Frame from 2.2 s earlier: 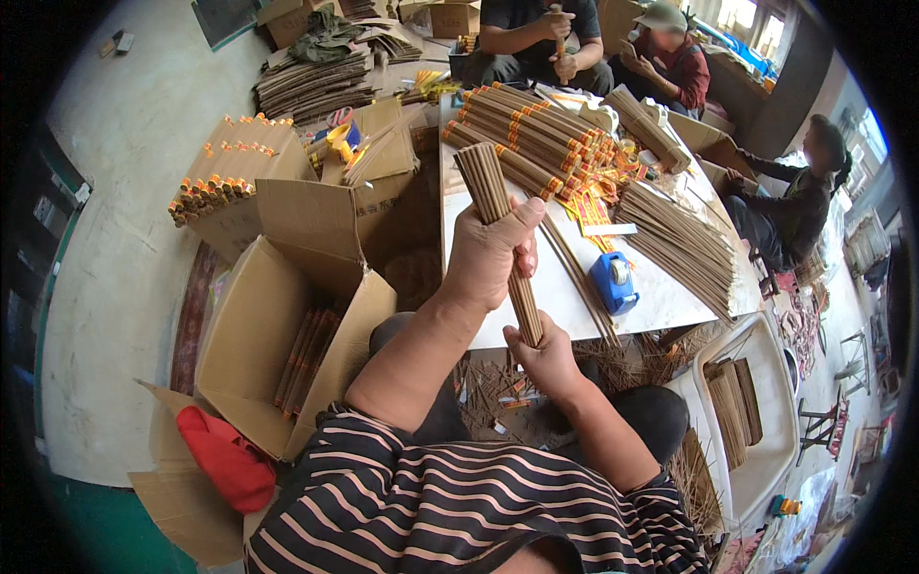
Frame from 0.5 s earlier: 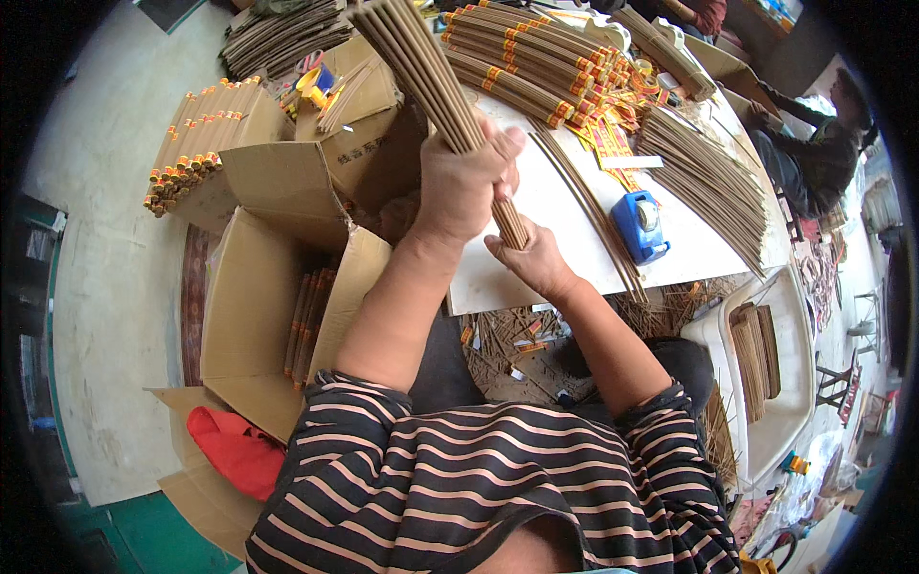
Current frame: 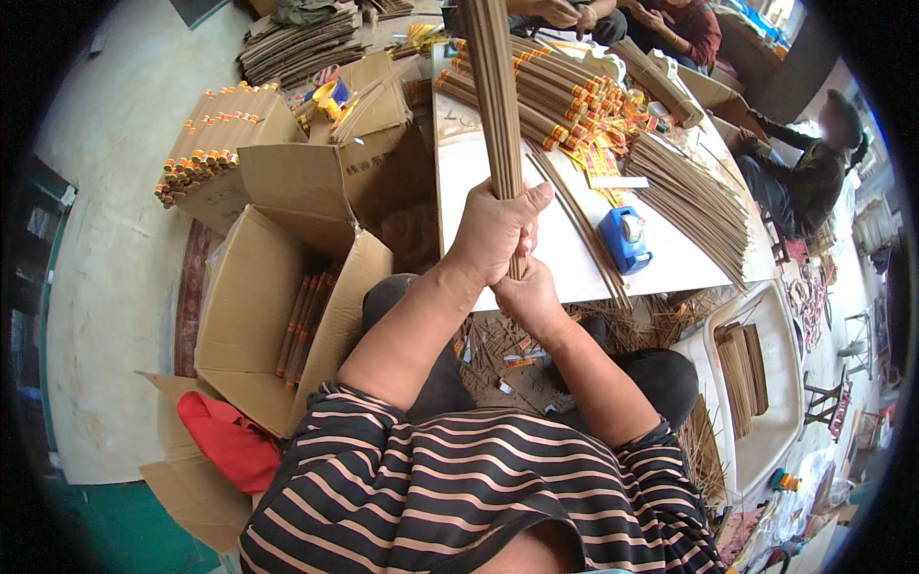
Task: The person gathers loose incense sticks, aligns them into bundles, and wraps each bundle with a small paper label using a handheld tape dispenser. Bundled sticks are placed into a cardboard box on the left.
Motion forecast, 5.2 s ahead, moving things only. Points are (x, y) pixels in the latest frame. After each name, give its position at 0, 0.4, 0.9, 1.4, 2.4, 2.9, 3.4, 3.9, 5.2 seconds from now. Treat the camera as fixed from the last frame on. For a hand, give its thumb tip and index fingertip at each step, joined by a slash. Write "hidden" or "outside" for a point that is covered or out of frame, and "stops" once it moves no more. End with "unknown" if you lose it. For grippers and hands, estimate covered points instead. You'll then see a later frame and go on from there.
bundle of brown incense sticks: (503, 151) (600, 194) (601, 280) (572, 272) (521, 208) (517, 200) (547, 232) (529, 313) (514, 317)
red and yellow paper label with white back: (617, 182) (617, 182) hidden hidden (613, 183) (602, 178) (579, 272) (560, 329) (537, 305)
left hand: (548, 190)/(528, 204) (576, 283)/(564, 285) (581, 330)/(577, 321) (591, 308)/(586, 299) (540, 243)/(526, 256) (539, 229)/(529, 244) (568, 281)/(562, 281) (543, 356)/(532, 347) (535, 351)/(525, 345)
right hand: (483, 276)/(486, 275) (568, 226)/(567, 195) (618, 212)/(619, 252) (607, 191)/(606, 218) (626, 194)/(623, 181) (615, 182)/(613, 174) (591, 290)/(586, 255) (573, 324)/(573, 335) (536, 296)/(541, 309)

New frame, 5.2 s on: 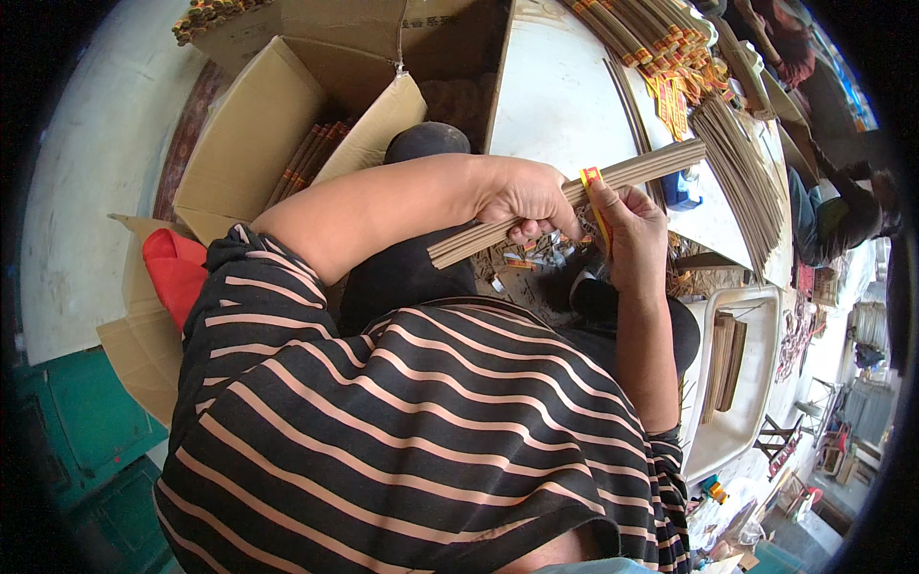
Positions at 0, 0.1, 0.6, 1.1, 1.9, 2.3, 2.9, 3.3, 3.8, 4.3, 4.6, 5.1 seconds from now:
bundle of brown incense sticks: (566, 197) (568, 197) (565, 211) (569, 245) (574, 241) (579, 239) (597, 248) (602, 259) (592, 250) (596, 244) (603, 241) (610, 238)
red and yellow paper label with white back: (595, 194) (593, 196) (571, 217) (563, 249) (573, 244) (571, 252) (573, 240) (577, 261) (576, 245) (577, 236) (581, 243) (588, 253)
left hand: (578, 240)/(568, 231) (576, 243)/(569, 233) (560, 265)/(555, 251) (580, 266)/(565, 271) (566, 226)/(560, 277) (570, 231)/(559, 272) (589, 254)/(574, 273) (582, 252)/(550, 312) (581, 243)/(554, 296) (582, 250)/(556, 281) (583, 254)/(591, 220) (582, 272)/(617, 210)
right hand: (598, 182)/(596, 199) (597, 187)/(596, 203) (572, 215)/(580, 231) (570, 251)/(572, 266) (571, 250)/(572, 269) (575, 249)/(598, 262) (586, 269)/(571, 263) (585, 285)/(576, 263) (588, 261)/(585, 235) (591, 246)/(594, 233) (595, 244)/(600, 230) (607, 237)/(606, 230)

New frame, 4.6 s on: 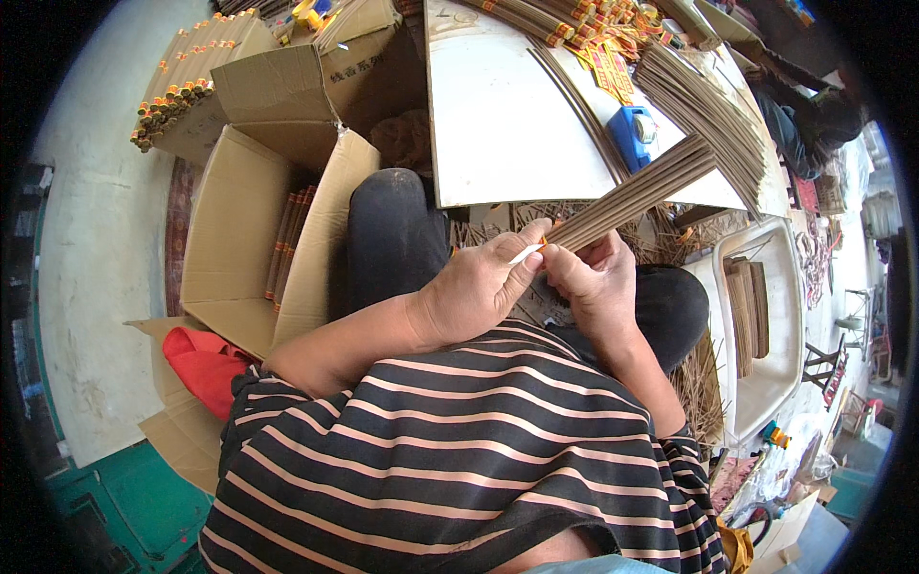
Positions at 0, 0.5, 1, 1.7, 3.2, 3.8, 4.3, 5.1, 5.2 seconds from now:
bundle of brown incense sticks: (557, 241) (562, 237) (554, 216) (555, 209) (624, 98) stops
red and yellow paper label with white back: (536, 250) (543, 259) (545, 251) (542, 225) (634, 84) (637, 87) stops
left hand: (537, 262)/(543, 222) (546, 277)/(557, 207) (529, 256)/(541, 192) (539, 255)/(543, 191) (637, 78)/(641, 97) (647, 87)/(645, 103) stops
right hand: (547, 248)/(553, 230) (555, 238)/(559, 228) (547, 225)/(551, 209) (556, 228)/(551, 191) (647, 153)/(649, 161) (658, 181)/(657, 177) (648, 177)/(644, 183) stops

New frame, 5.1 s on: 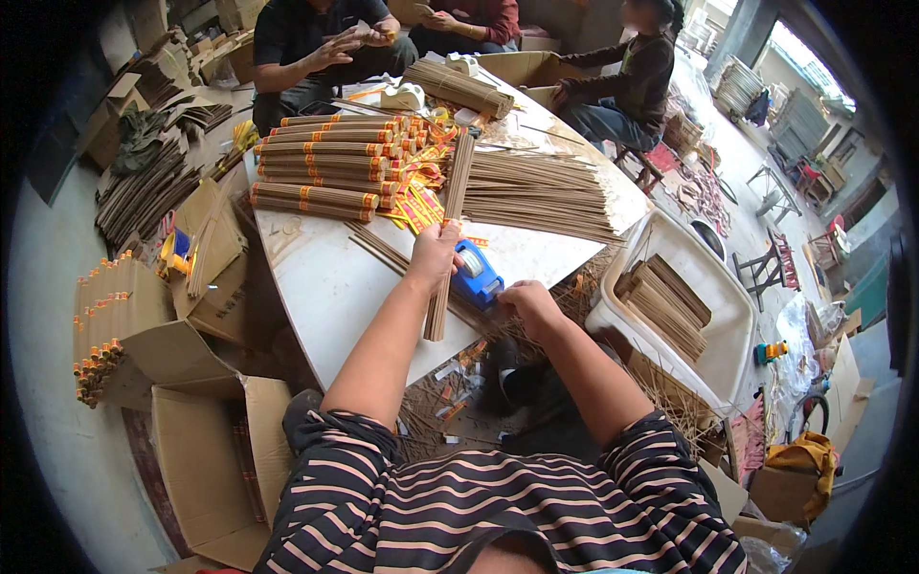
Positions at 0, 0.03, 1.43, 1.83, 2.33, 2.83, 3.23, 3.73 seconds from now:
bundle of brown incense sticks: (448, 237) (448, 235) (403, 373) (406, 376) (411, 382) (414, 385) stops
red and yellow paper label with white back: (451, 224) (451, 222) (407, 373) (408, 374) (415, 386) (416, 391) (417, 399) (423, 401)
left hand: (457, 220)/(461, 230) (457, 220)/(461, 230) (393, 367)/(420, 372) (400, 377)/(427, 379) (396, 383)/(423, 393) (392, 385)/(425, 394) (391, 388)/(431, 395) (402, 394)/(440, 398)
right hand: (497, 294)/(499, 301) (497, 294)/(499, 301) (417, 388)/(430, 376) (416, 389)/(433, 381) (424, 395)/(438, 384) (420, 405)/(426, 364) (423, 408)/(406, 356) (423, 409)/(408, 358)

